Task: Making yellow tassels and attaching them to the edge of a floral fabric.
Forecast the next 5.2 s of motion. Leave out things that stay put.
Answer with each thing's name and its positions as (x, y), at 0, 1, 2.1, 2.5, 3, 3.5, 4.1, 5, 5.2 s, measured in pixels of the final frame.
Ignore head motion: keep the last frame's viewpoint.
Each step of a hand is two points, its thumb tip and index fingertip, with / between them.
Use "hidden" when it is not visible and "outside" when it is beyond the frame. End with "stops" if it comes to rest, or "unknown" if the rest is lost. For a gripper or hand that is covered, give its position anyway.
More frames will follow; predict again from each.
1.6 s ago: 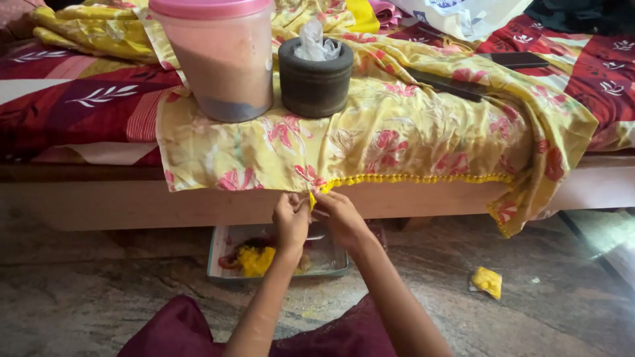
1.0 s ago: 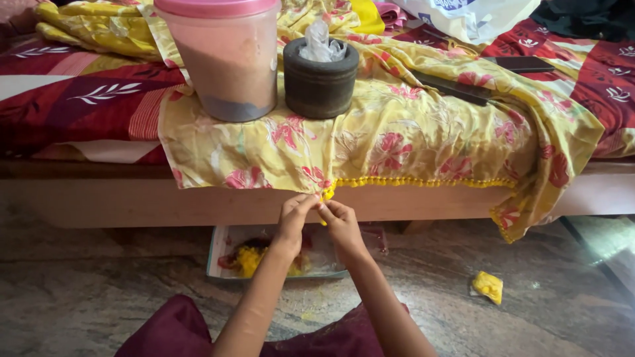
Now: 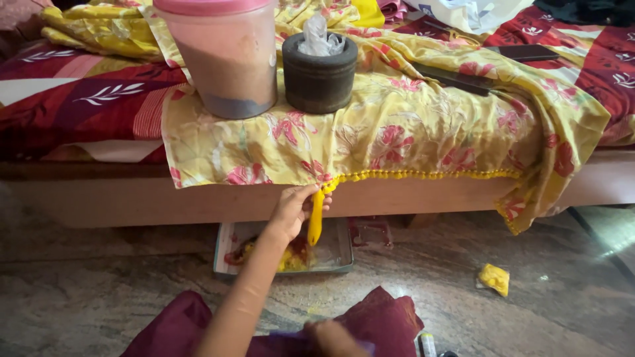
yellow thread bundle: (316, 218) (312, 203) (312, 219) (316, 222) (320, 216) (315, 216) (322, 219) (319, 209) (318, 225)
purple comb: (303, 338) (365, 201) (371, 278) hidden hidden hidden hidden hidden hidden
left hand: (314, 186)/(324, 189) (307, 183)/(315, 185) (313, 192)/(320, 193) (317, 200)/(325, 201) (319, 202)/(324, 206) (317, 197)/(323, 204) (316, 203)/(321, 196) (316, 202)/(324, 200) (319, 198)/(324, 201)
right hand: (323, 334)/(317, 331) (357, 212)/(349, 198) (365, 267)/(363, 270) (356, 332)/(355, 335) (316, 193)/(308, 196) (318, 205)/(315, 209) (319, 197)/(314, 200) (320, 201)/(315, 201) (322, 205)/(314, 207)

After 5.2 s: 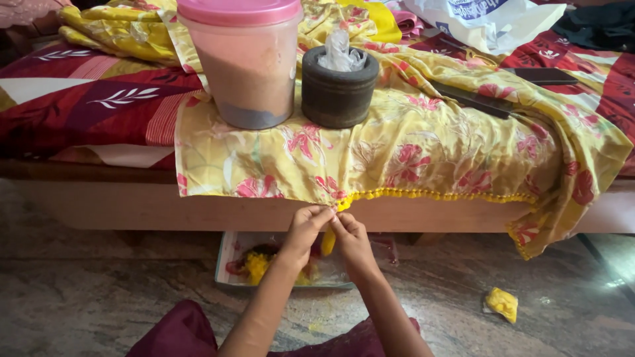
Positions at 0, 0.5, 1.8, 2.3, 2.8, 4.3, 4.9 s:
yellow thread bundle: (328, 238) (328, 222) (324, 228) (325, 230) (322, 222) (320, 226) (317, 228)
left hand: (330, 210)/(335, 214) (329, 208)/(326, 205) (326, 209)/(327, 207) (331, 206)/(326, 204) (327, 203)/(323, 201) (326, 203)/(322, 201) (324, 206)/(331, 208)
right hand: (333, 217)/(325, 219) (347, 216)/(351, 204) unknown

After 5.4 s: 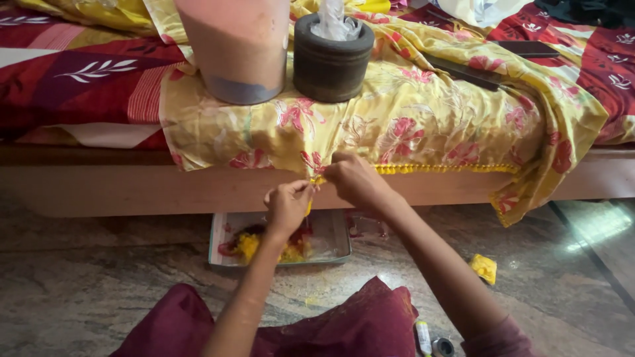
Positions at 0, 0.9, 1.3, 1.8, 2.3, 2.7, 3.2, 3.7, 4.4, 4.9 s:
left hand: (313, 186)/(314, 186) (309, 191)/(308, 187) (312, 190)/(309, 190) (310, 187)/(307, 185) (309, 192)/(307, 188) (313, 190)/(320, 192) (318, 189)/(317, 189) (312, 191)/(310, 191) (311, 191)/(316, 192) (324, 194)/(314, 188)
right hand: (333, 179)/(331, 183) (323, 182)/(317, 179) (324, 194)/(321, 184) (292, 166)/(305, 169) (325, 183)/(320, 178) (316, 198)/(312, 195) (337, 188)/(325, 183) (299, 173)/(305, 177) (316, 197)/(314, 187) (322, 196)/(319, 191)

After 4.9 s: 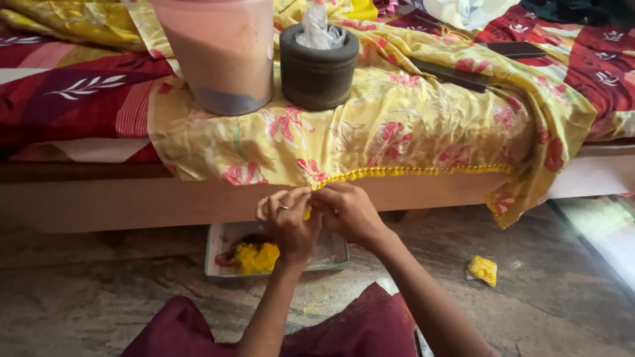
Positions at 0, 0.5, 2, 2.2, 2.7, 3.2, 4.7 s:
left hand: (320, 199)/(310, 194) (314, 194)/(312, 195) (312, 192)/(311, 187) (307, 190)/(304, 188) (306, 186)/(305, 187) (302, 188)/(300, 187) (312, 187)/(307, 183)
right hand: (318, 201)/(315, 197) (322, 188)/(323, 187) (321, 190)/(322, 188) (317, 192)/(318, 183) (313, 196)/(317, 182) (324, 194)/(323, 193) (320, 190)/(316, 182)

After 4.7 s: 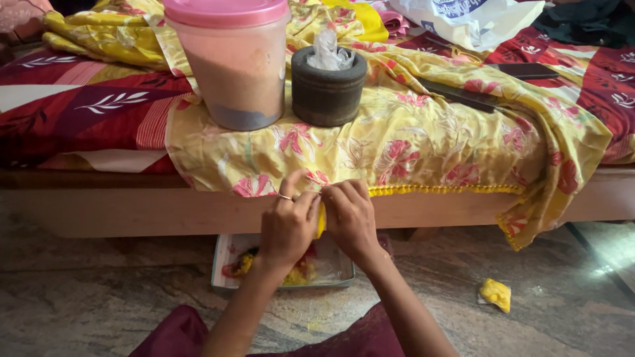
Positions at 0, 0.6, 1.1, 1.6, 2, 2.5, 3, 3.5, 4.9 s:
yellow thread bundle: (320, 220) (324, 224) (328, 214) (328, 213) (318, 217) (317, 206) (316, 196) (315, 204) (311, 200)
black-handled scissors: hidden hidden hidden hidden hidden hidden outside (365, 252) (381, 258)
left hand: (318, 198)/(313, 194) (320, 195)/(318, 194) (316, 190)/(319, 194) (323, 177)/(326, 189) (310, 196)/(315, 187) (318, 190)/(306, 192) (308, 187)/(306, 188) (297, 181)/(300, 184) (303, 187)/(303, 187)
right hand: (326, 200)/(322, 192) (331, 202)/(331, 198) (349, 192)/(350, 189) (335, 183)/(336, 182) (338, 208)/(340, 205) unknown

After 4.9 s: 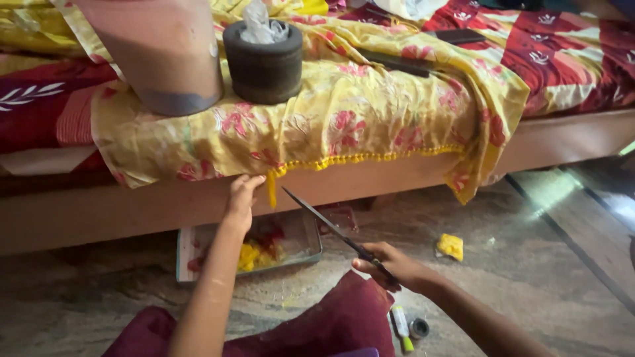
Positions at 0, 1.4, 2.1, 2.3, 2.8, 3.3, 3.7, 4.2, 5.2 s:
yellow thread bundle: (272, 190) (273, 216) (275, 220) (276, 218) (274, 220) (273, 224) (281, 235) (339, 300) (348, 307)
black-handled scissors: (344, 238) (337, 194) (337, 195) (339, 198) (347, 222) hidden hidden hidden hidden
left hand: (261, 178)/(262, 179) (270, 197)/(282, 199) (273, 200)/(284, 200) (273, 199)/(284, 199) (270, 200)/(279, 200) (268, 205)/(278, 204) (271, 215)/(282, 216) (240, 222)/(250, 225) (250, 226)/(243, 227)
right hand: (355, 263)/(366, 268) (362, 221)/(376, 204) (364, 220)/(375, 207) (368, 219)/(373, 211) (368, 254)/(386, 251) outside (282, 267)/(286, 244) (358, 317)/(364, 326) (368, 323)/(372, 320)

